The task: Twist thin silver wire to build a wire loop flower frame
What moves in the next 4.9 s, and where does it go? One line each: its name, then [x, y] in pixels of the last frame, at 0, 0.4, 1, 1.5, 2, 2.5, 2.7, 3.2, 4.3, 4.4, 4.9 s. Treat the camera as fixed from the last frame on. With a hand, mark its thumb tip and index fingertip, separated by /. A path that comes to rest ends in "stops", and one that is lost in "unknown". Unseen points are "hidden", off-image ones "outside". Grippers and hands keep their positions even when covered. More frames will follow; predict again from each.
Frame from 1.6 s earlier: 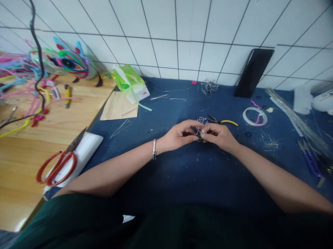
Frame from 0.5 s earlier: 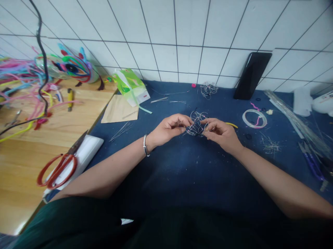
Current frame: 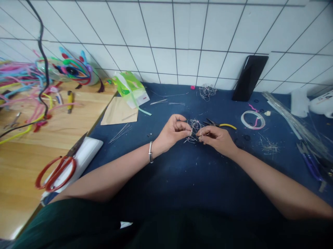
silver wire loop flower frame: [194, 131] [194, 134] [195, 128] [195, 125] [196, 125] [196, 125] [196, 125] [196, 127] stops
left hand: [192, 133]/[187, 121] [196, 139]/[195, 136] [184, 125]/[183, 127] [181, 126]/[184, 126] [182, 126]/[184, 125] [184, 128]/[185, 127] [184, 128]/[186, 126] [191, 130]/[188, 124] [190, 128]/[185, 126] [189, 128]/[185, 125] [188, 126]/[183, 123]
right hand: [200, 138]/[199, 136] [198, 140]/[198, 139] [205, 130]/[206, 129] [206, 131]/[205, 130] [205, 131]/[204, 130] [206, 130]/[206, 130] [207, 129]/[206, 127] [204, 130]/[203, 129] stops

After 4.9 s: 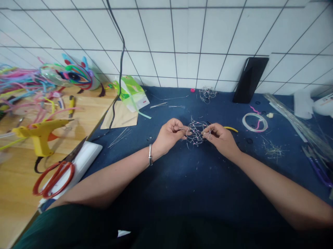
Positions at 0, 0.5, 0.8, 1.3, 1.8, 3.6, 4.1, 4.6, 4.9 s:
silver wire loop flower frame: [196, 132] [194, 131] [189, 132] [191, 123] [197, 124] [185, 117] [190, 121] stops
left hand: [188, 130]/[183, 127] [185, 127]/[179, 126] [183, 126]/[177, 126] [183, 130]/[179, 127] [185, 133]/[186, 129] [180, 126]/[178, 124] [183, 128]/[181, 127] stops
right hand: [205, 134]/[205, 133] [207, 131]/[207, 127] [190, 150]/[184, 147] [191, 135]/[186, 131] [194, 138]/[189, 133] [210, 135]/[210, 138] [263, 140]/[260, 139] [256, 146]/[255, 147] [246, 157]/[246, 155]

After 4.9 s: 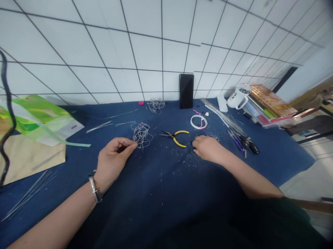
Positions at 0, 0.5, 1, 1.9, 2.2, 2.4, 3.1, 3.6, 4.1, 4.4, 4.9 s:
silver wire loop flower frame: [142, 135] [143, 135] [148, 139] [141, 135] [137, 136] [136, 137] [134, 137] [132, 139] [133, 140] stops
left hand: [136, 144]/[133, 143] [137, 144]/[134, 143] [140, 149]/[140, 148] [138, 149]/[139, 146] [139, 150]/[142, 146] [138, 148]/[141, 145] [139, 148]/[141, 145] [139, 150]/[140, 149] [137, 149]/[134, 149] [137, 151]/[140, 151] [141, 150]/[144, 148]
right hand: [196, 150]/[196, 149] [193, 142]/[194, 143] [172, 154]/[173, 153] [148, 147]/[145, 147] [150, 145]/[147, 144] [150, 144]/[146, 143] [149, 145]/[145, 140] [147, 149]/[141, 143] stops

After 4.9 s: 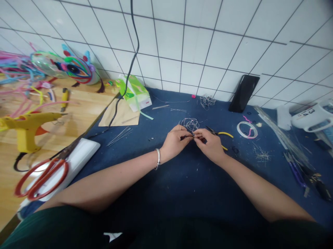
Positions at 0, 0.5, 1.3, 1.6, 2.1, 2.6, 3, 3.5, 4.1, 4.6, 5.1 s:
silver wire loop flower frame: [190, 127] [194, 133] [196, 135] [198, 136] [196, 137] [198, 134] [198, 132] [197, 130] [196, 130] [191, 130] [198, 130]
left hand: [192, 137]/[194, 137] [189, 133]/[188, 138] [194, 138]/[194, 141] [194, 139]/[195, 143] [196, 137]/[191, 134] [197, 134]/[191, 133] [199, 138]/[192, 136] [197, 138]/[193, 134] [192, 136]/[195, 139] [190, 137]/[196, 139] [194, 140]/[199, 141]
right hand: [197, 139]/[193, 133] [202, 138]/[200, 135] [199, 144]/[201, 139] [198, 144]/[202, 141] [198, 141]/[197, 138] [199, 139]/[196, 140] [200, 140]/[197, 143] [201, 138]/[199, 138] [199, 139]/[199, 137] [198, 141]/[202, 140] [203, 143]/[204, 145]

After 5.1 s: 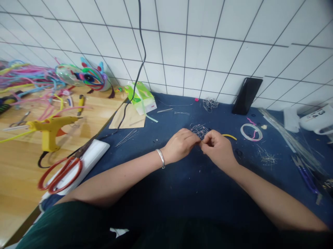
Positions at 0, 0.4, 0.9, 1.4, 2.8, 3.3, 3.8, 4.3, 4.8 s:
silver wire loop flower frame: [199, 132] [201, 134] [199, 135] [199, 136] [201, 139] [201, 134] stops
left hand: [195, 142]/[200, 143] [194, 142]/[198, 145] [193, 141]/[194, 146] [195, 144]/[195, 149] [194, 141]/[195, 142] [192, 135]/[191, 136] [195, 139]/[194, 138] [194, 138]/[193, 138] [200, 149]/[198, 147]
right hand: [204, 145]/[205, 147] [199, 151]/[197, 156] [202, 144]/[197, 141] [201, 147]/[200, 149] [209, 148]/[205, 145] [207, 144]/[204, 139] [212, 137]/[213, 128] [214, 135]/[211, 131] [214, 138]/[210, 131]

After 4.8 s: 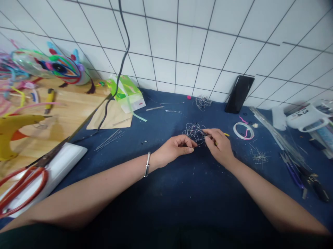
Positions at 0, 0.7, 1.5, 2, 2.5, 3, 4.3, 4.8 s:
silver wire loop flower frame: [195, 133] [195, 134] [200, 139] [204, 137] [201, 141] [198, 140] [198, 141] [198, 142]
left hand: [194, 150]/[192, 148] [191, 152]/[190, 153] [191, 146]/[189, 147] [192, 144]/[188, 144] [197, 155]/[194, 155] [187, 146]/[188, 147] stops
right hand: [208, 138]/[203, 131] [206, 140]/[204, 137] [210, 136]/[215, 136] [216, 135]/[222, 133] [210, 138]/[216, 138] [211, 139]/[208, 132] [206, 143]/[206, 143] [206, 143]/[206, 143]

